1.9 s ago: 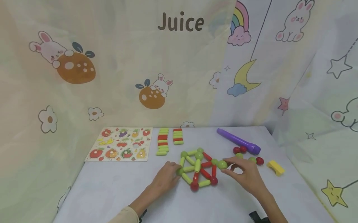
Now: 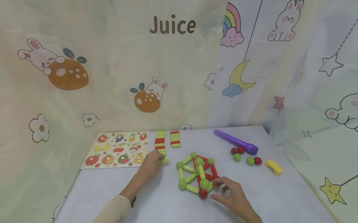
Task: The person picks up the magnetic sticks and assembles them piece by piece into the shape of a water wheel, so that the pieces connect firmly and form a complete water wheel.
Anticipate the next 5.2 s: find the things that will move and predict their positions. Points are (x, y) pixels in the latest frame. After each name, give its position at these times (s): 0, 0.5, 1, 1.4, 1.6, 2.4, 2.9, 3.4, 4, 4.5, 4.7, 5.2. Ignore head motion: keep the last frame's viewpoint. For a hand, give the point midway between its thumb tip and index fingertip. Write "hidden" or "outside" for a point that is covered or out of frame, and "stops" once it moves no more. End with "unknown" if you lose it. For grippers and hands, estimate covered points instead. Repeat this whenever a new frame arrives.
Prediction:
green magnetic ball: (205, 183) (205, 183) (205, 183) (205, 183) (205, 183) (205, 183) (205, 183) (205, 183) (212, 167) (214, 163) stops
lime green magnetic stick: (164, 161) (191, 165) (190, 165) (190, 166) (190, 166) (190, 166) (190, 166) (189, 166) (192, 166) (195, 169) stops
lime green magnetic stick: (162, 152) (162, 152) (162, 152) (161, 154) (161, 154) (168, 164) (181, 179) (182, 179) (192, 183) (200, 184) stops
left hand: (166, 161) (190, 167) (187, 164) (161, 154) (159, 155) (169, 167) (183, 182) (181, 173) (180, 182) (184, 190) stops
right hand: (213, 191) (213, 191) (214, 190) (217, 189) (217, 190) (215, 192) (214, 193) (212, 191) (214, 169) (245, 158) (248, 163) (247, 162)

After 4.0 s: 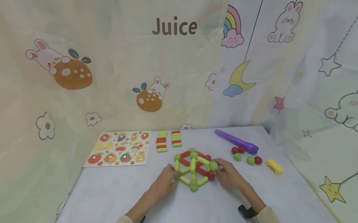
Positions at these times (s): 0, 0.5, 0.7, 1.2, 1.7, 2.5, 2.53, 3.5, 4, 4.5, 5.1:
green magnetic ball: (251, 160) (249, 160) (249, 160) (248, 160) (207, 176) (203, 178) stops
lime green magnetic stick: (194, 180) (201, 182) (203, 184) stops
left hand: (181, 180) (185, 188) (186, 189) (185, 188) (192, 176) (202, 183) (202, 183) (179, 171) (177, 174) (161, 152) (165, 157)
right hand: (215, 168) (246, 157) (248, 162) (247, 161) (208, 177) (203, 180) (203, 180) (219, 177) (214, 172) stops

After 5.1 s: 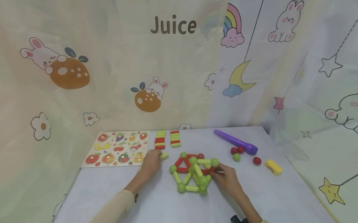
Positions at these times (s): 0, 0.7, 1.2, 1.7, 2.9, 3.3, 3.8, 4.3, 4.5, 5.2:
green magnetic ball: (215, 162) (215, 162) (215, 162) (215, 162) (215, 162) (215, 162) (211, 154) (208, 148) stops
green magnetic ball: (203, 181) (203, 181) (203, 181) (203, 181) (203, 181) (203, 181) (207, 173) (214, 168) (217, 167) (217, 167)
lime green magnetic stick: (198, 170) (198, 170) (198, 170) (198, 170) (198, 170) (198, 170) (199, 165) (204, 163) stops
lime green magnetic stick: (203, 186) (203, 186) (203, 186) (203, 186) (203, 186) (203, 186) (206, 179) (212, 174) stops
lime green magnetic stick: (164, 155) (186, 167) (187, 167) (186, 167) (186, 167) (186, 167) (188, 166) (195, 167) (198, 169) (198, 169)
red magnetic stick: (160, 147) (160, 147) (160, 147) (161, 148) (181, 182) (181, 183) (186, 182) (197, 184) (201, 187) (201, 187)
left hand: (163, 157) (186, 170) (186, 170) (159, 148) (184, 186) (184, 187) (175, 177) (180, 186) (183, 188) (182, 184)
right hand: (212, 172) (213, 172) (212, 172) (213, 172) (213, 172) (213, 172) (209, 164) (223, 154) (238, 157) (237, 160)

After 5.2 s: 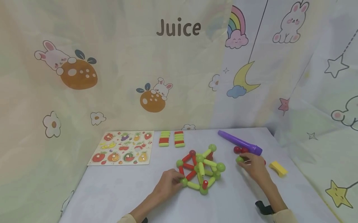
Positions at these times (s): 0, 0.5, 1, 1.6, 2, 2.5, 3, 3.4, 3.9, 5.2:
green magnetic ball: (240, 160) (215, 177) (206, 180) stops
lime green magnetic stick: (180, 146) (180, 146) (180, 146) (180, 146) (180, 146) (180, 146) (180, 146) (181, 146) (186, 160) (192, 165)
left hand: (186, 184) (186, 184) (186, 184) (186, 183) (186, 184) (184, 181) (177, 148) (178, 149) (184, 163) (164, 147)
right hand: (241, 161) (218, 179) (206, 183) (207, 183) (215, 180) (221, 176) stops

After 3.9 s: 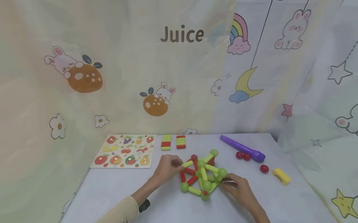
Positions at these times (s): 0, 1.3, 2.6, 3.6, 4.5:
lime green magnetic stick: (187, 164) (193, 169) stops
lime green magnetic stick: (166, 149) (166, 149) (184, 180) stops
purple toy microphone: (243, 148) (243, 148) (243, 148) (240, 147) (245, 140)
left hand: (186, 167) (165, 150) (186, 185) (185, 185) (186, 188)
right hand: (223, 183) (223, 183) (222, 182) (250, 159) (255, 169)

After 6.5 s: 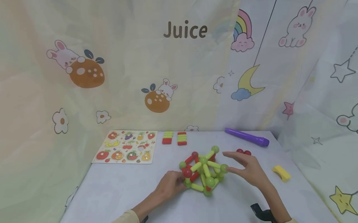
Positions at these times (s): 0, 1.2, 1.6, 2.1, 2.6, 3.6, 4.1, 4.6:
red magnetic stick: (167, 142) (167, 142) (167, 142) (167, 142) (168, 142) (181, 161) (197, 179) (197, 177)
left hand: (188, 185) (188, 181) (188, 178) (169, 150) (165, 143) (180, 164) (196, 180) (196, 178)
right hand: (226, 163) (222, 172) (222, 173) (225, 176) (223, 179) (222, 182) stops

